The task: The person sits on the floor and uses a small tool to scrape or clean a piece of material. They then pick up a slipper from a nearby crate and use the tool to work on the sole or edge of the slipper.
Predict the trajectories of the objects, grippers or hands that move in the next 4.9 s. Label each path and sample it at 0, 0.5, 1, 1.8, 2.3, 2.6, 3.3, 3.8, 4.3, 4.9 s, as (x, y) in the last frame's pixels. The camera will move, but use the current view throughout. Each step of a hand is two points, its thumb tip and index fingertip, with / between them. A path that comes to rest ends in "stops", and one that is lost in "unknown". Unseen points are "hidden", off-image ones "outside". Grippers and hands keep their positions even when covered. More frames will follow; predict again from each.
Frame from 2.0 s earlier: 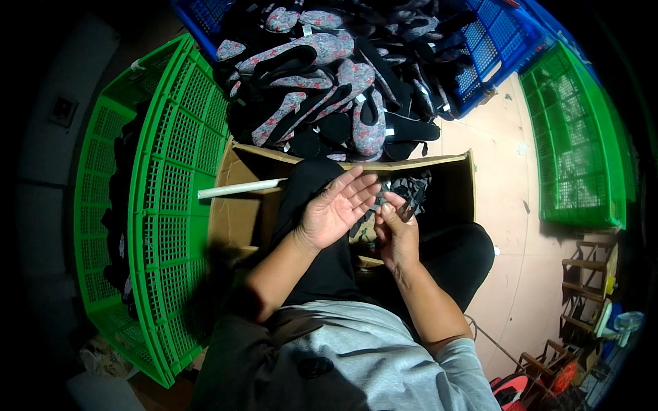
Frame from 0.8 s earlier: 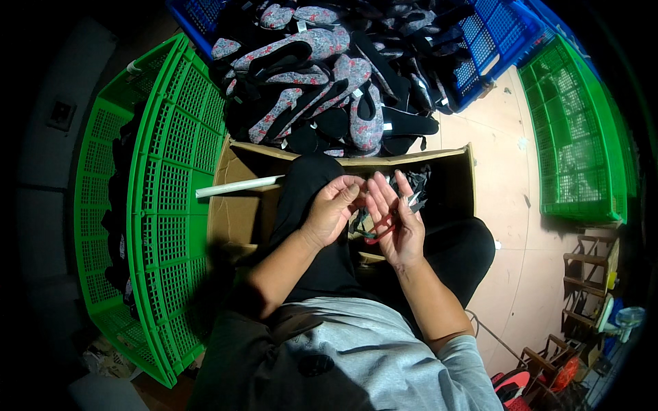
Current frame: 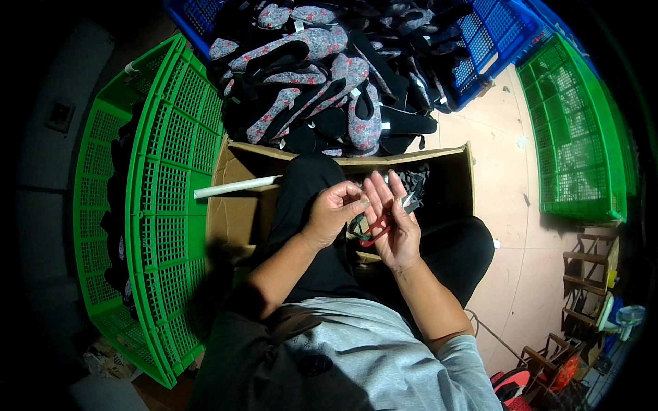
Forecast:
red-handled snips: (389, 222) (384, 226) (383, 226) (382, 226) (382, 225) (385, 223) (389, 218) (389, 221) (379, 234) (379, 231)
left hand: (366, 205)/(364, 199) (368, 202)/(364, 198) (363, 202)/(357, 201) (374, 214)/(361, 203) (368, 206)/(361, 198) (368, 203)/(363, 194) (359, 197)/(359, 193) (344, 187)/(357, 191) (347, 186)/(375, 175) (365, 206)/(367, 214)

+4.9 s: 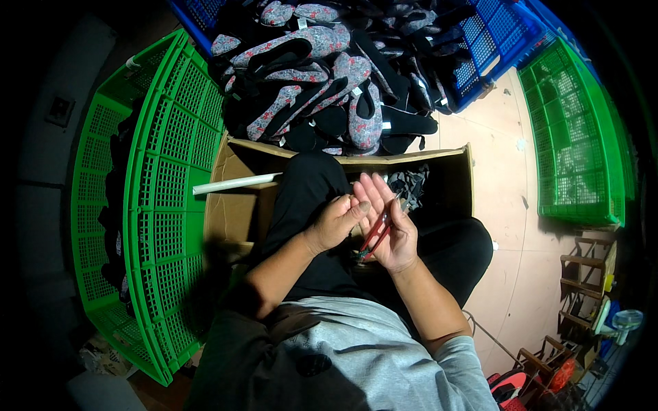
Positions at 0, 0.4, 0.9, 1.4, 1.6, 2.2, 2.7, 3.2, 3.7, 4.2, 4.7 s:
left hand: (365, 205)/(367, 213) (312, 160)/(341, 146) (311, 162)/(339, 150) (313, 164)/(340, 153) unknown

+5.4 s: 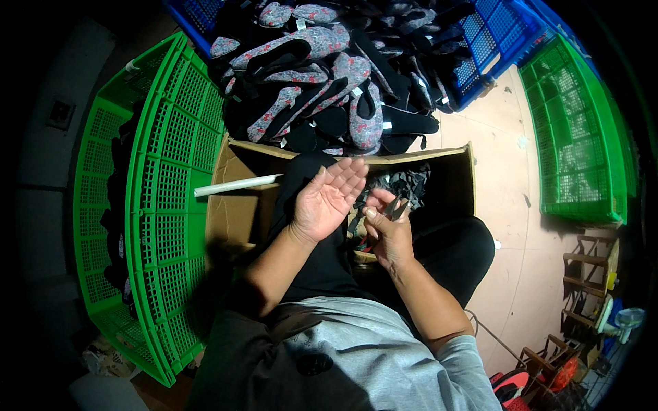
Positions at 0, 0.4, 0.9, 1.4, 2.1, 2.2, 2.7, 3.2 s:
right hand: (369, 210)/(374, 192) (380, 205)/(379, 188) (388, 204)/(384, 186) unknown

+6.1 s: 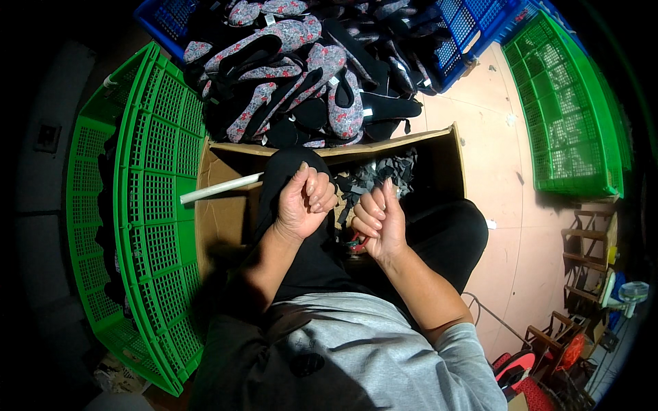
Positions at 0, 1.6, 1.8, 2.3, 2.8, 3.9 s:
left hand: (303, 161)/(306, 193) (299, 161)/(306, 195) (302, 162)/(309, 196) (342, 185)/(334, 208) (343, 187)/(335, 208) (349, 194)/(340, 195)
right hand: (392, 179)/(388, 210) (390, 179)/(387, 211) (389, 179)/(386, 210) (383, 182)/(383, 215) (382, 183)/(381, 216) (361, 194)/(353, 192)

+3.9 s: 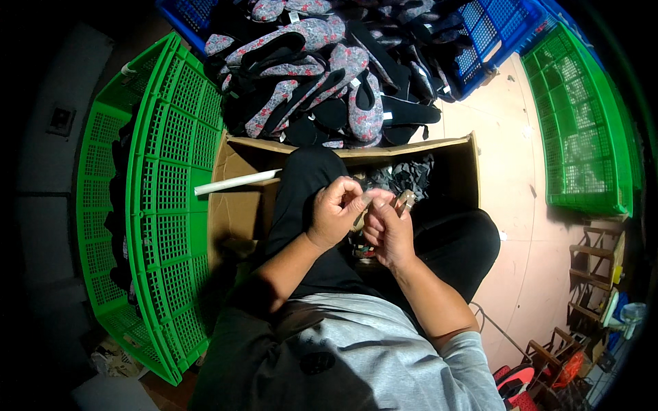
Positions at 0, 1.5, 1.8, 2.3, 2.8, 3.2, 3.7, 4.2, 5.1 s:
red-handled snips: (387, 222) (390, 217) (390, 217) (390, 217) (390, 216) (389, 217) (356, 225) stops
left hand: (367, 197)/(358, 197) (366, 197)/(356, 198) (366, 199)/(356, 198) (366, 201)/(356, 200) (366, 201)/(356, 200) (367, 199)/(357, 198) (337, 214)/(327, 209) (335, 222)/(325, 218) (337, 222)/(324, 220)
right hand: (379, 197)/(371, 195) (369, 201)/(365, 198) (370, 201)/(365, 196) (369, 202)/(367, 199) (369, 203)/(367, 201) (369, 201)/(365, 200) (366, 219)/(355, 213) (354, 234)/(357, 231) unknown

